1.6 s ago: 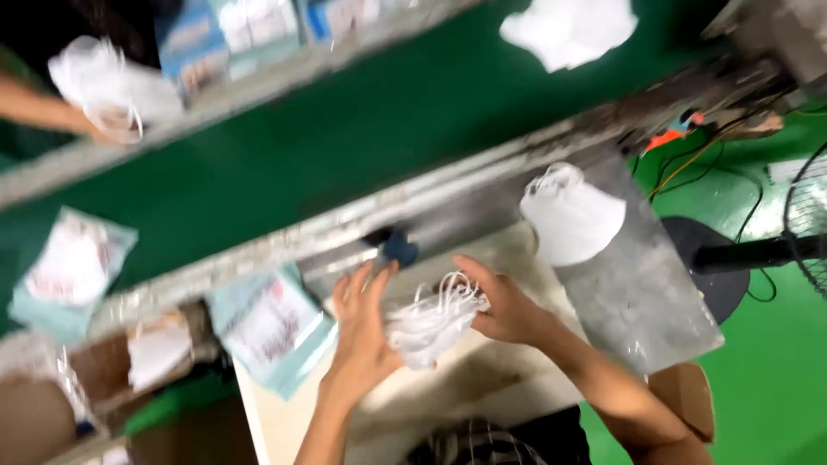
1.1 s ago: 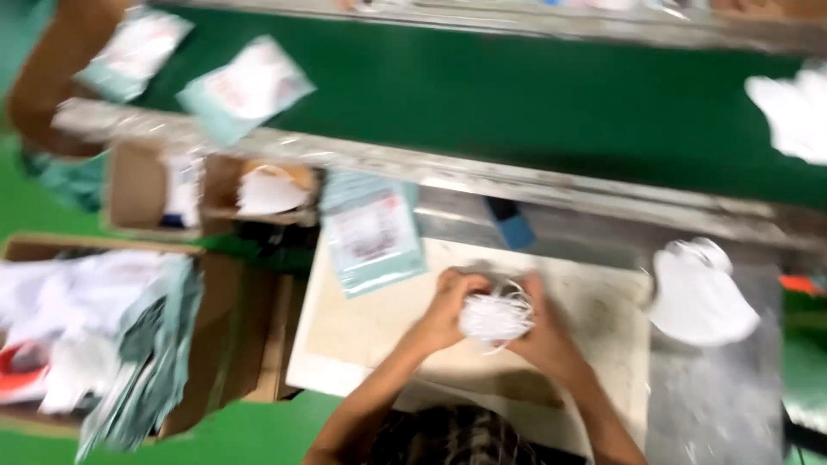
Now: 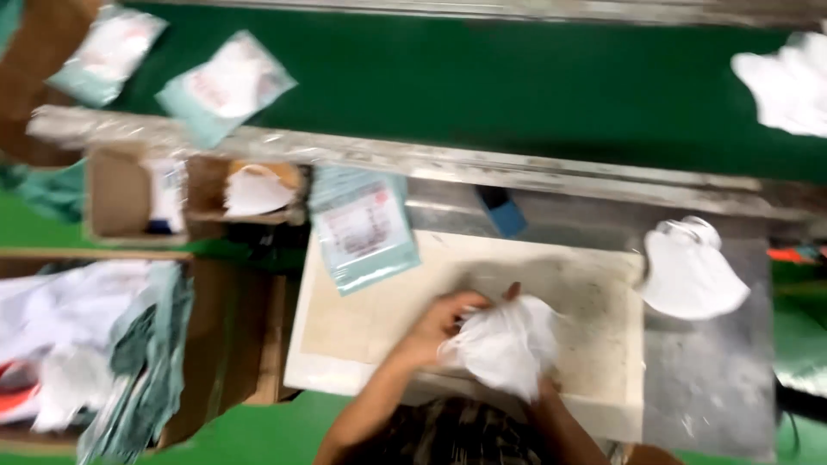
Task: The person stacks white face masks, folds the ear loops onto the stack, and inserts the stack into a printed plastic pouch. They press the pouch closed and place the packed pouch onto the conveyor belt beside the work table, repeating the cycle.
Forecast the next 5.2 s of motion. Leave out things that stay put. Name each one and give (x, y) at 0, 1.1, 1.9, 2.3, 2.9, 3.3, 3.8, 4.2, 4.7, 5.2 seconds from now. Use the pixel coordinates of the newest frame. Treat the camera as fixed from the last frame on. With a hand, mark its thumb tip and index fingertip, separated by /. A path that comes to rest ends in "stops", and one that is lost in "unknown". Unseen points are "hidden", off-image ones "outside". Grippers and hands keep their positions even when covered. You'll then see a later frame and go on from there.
stack of white face masks: (507, 344) (481, 312) (453, 348) (463, 343) (448, 315) (468, 341) (460, 344) (460, 346) (308, 81) (315, 92)
printed teal plastic pouch: (366, 235) (366, 235) (398, 291) (444, 274) (380, 320) (450, 338) (455, 334) (453, 338) (272, 84) (155, 93)
left hand: (482, 352)/(487, 327) (377, 305)/(375, 279) (401, 330)/(399, 327) (413, 347)/(393, 318) (435, 327)/(431, 310) (468, 388)/(453, 348) (430, 332)/(432, 320) (448, 337)/(448, 324) (326, 137)/(294, 104) (472, 123)/(444, 90)
right hand: (492, 346)/(496, 312) (498, 308)/(489, 298) (455, 330)/(454, 322) (475, 323)/(470, 312) (474, 329)/(470, 308) (490, 353)/(478, 341) (507, 325)/(507, 313) (489, 329)/(491, 322) (580, 262)/(601, 233) (573, 253)/(585, 242)

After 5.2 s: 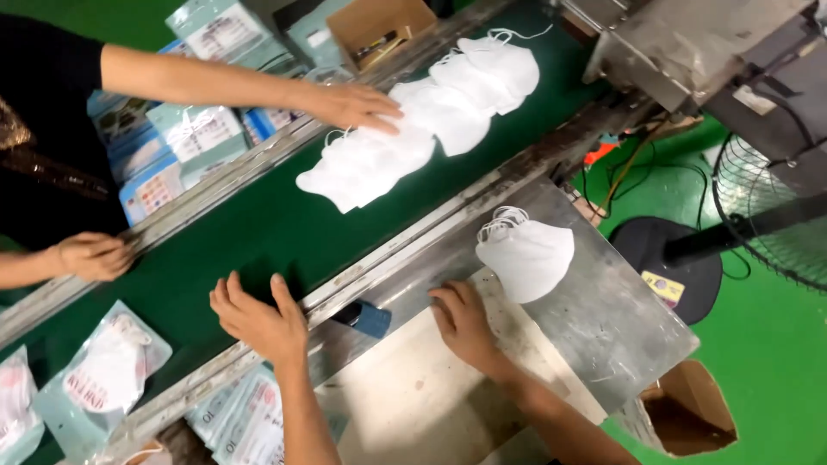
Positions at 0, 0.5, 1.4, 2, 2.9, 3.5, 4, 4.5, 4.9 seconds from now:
stack of white face masks: (463, 94) (463, 94) (382, 157) (342, 208) outside outside outside outside outside
single white face mask: hidden hidden hidden hidden (224, 430) outside outside outside outside
left hand: (275, 276)/(231, 273) (289, 286)/(271, 292) (340, 200)/(295, 206) (352, 230)/(322, 209) outside outside outside outside outside
right hand: (437, 301)/(437, 286) (445, 304)/(442, 300) (473, 190)/(467, 169) (402, 217)/(397, 199) (236, 405)/(225, 388) outside outside outside outside

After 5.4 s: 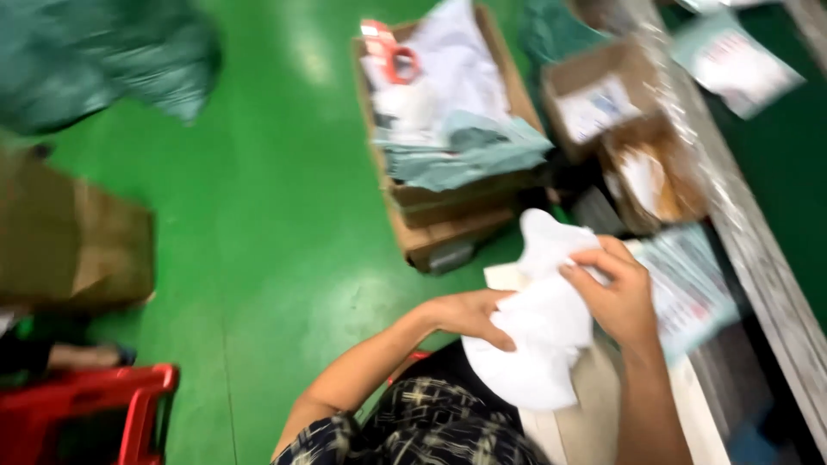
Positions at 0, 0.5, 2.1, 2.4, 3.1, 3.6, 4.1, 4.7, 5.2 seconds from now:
stack of white face masks: (532, 346) (557, 383) hidden (639, 455) (554, 359) (582, 368) (609, 377) (567, 287) (676, 443)
single white face mask: (554, 244) (624, 326) outside outside (656, 315) outside outside (674, 177) (674, 177)
left hand: (515, 352)/(541, 315) (543, 369)/(568, 355) unknown
right hand: (570, 272)/(574, 262) (647, 378)/(674, 363) outside outside (701, 325)/(756, 316) outside outside (680, 209)/(775, 143) outside

